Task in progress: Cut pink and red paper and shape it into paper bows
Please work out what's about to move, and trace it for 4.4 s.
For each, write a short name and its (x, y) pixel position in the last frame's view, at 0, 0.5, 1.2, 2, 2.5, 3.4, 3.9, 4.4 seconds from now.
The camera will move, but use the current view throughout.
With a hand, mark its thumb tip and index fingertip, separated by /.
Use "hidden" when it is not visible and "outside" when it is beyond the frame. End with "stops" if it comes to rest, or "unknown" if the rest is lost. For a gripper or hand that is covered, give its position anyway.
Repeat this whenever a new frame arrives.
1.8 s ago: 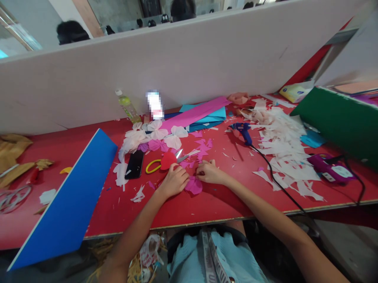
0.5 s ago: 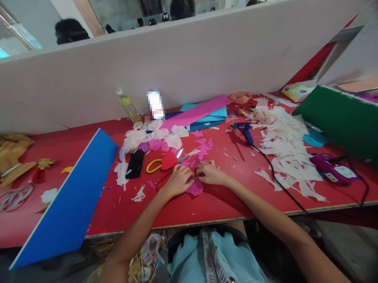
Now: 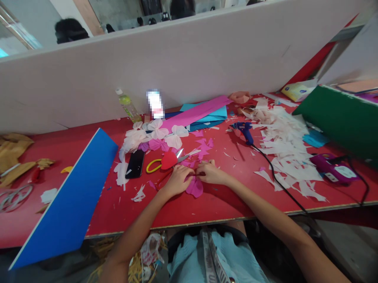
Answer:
right hand: (198, 177)/(199, 179) (198, 175)/(198, 178) (197, 176)/(197, 179) (195, 175)/(197, 178) (195, 175)/(197, 178) (197, 175)/(198, 178) (196, 173)/(197, 176) (198, 170)/(198, 171)

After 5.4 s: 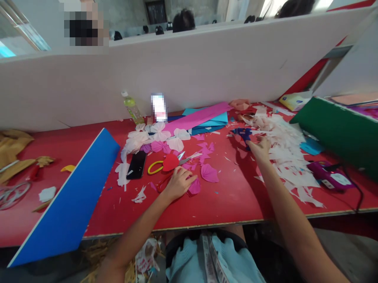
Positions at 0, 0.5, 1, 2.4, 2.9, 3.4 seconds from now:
left hand: (192, 180)/(197, 178) (188, 178)/(192, 177) (182, 173)/(185, 172) (182, 175)/(185, 174) (182, 175)/(185, 174) (188, 175)/(198, 172)

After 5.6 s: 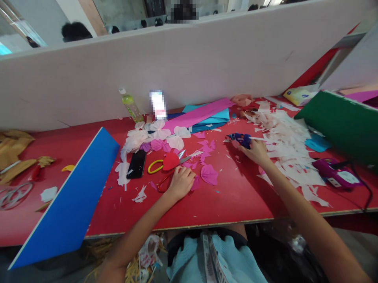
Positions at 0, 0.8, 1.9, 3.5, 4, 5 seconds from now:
scissors with yellow and red handles: (169, 165) (169, 165) (169, 165) (168, 165) (172, 175) (175, 182)
left hand: (194, 178)/(193, 177) (194, 173)/(195, 173) (195, 174)/(198, 173) (168, 174)/(165, 170) (164, 186)/(166, 178) (166, 189)/(172, 182)
right hand: (238, 146)/(245, 143) (215, 171)/(210, 171) (214, 174)/(209, 173) (217, 170)/(212, 169) (217, 171)/(212, 170) (211, 179)/(208, 175)

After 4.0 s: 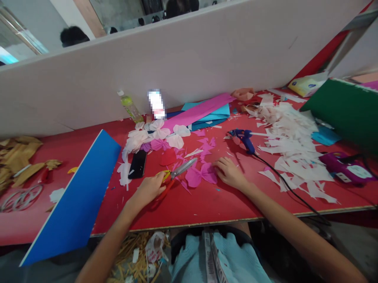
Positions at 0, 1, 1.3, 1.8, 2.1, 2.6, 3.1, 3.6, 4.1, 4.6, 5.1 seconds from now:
scissors with yellow and red handles: (172, 175) (176, 181) (176, 181) stops
left hand: (164, 186)/(166, 177) (166, 189)/(173, 181) stops
right hand: (217, 169)/(212, 168) (211, 177)/(208, 173) stops

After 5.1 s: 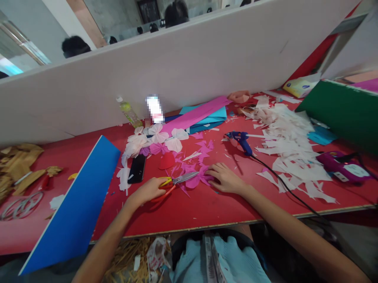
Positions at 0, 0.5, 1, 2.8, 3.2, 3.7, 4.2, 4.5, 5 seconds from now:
scissors with yellow and red handles: (173, 182) (174, 183) (171, 186) (174, 183) (175, 183) (175, 183) (170, 182) (157, 173) (161, 171)
left hand: (165, 190)/(172, 186) (166, 191)/(172, 187) (164, 192)/(170, 189) (163, 190)/(172, 184) (165, 190)/(172, 186) (166, 191)/(172, 188) (165, 189)/(169, 185) (157, 178)/(156, 172) (167, 176)/(166, 176)

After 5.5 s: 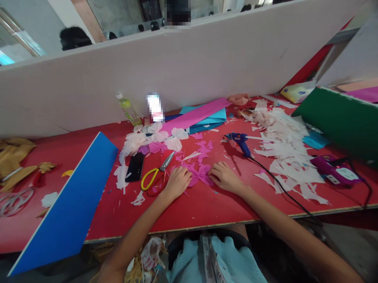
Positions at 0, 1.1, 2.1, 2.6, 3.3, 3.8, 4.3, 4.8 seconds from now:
right hand: (210, 175)/(210, 177) (194, 174)/(194, 176) (191, 172)/(192, 175) (200, 166)/(199, 170) (208, 164)/(206, 166) (208, 164)/(207, 166) (209, 162)/(207, 164) (206, 168)/(208, 169)

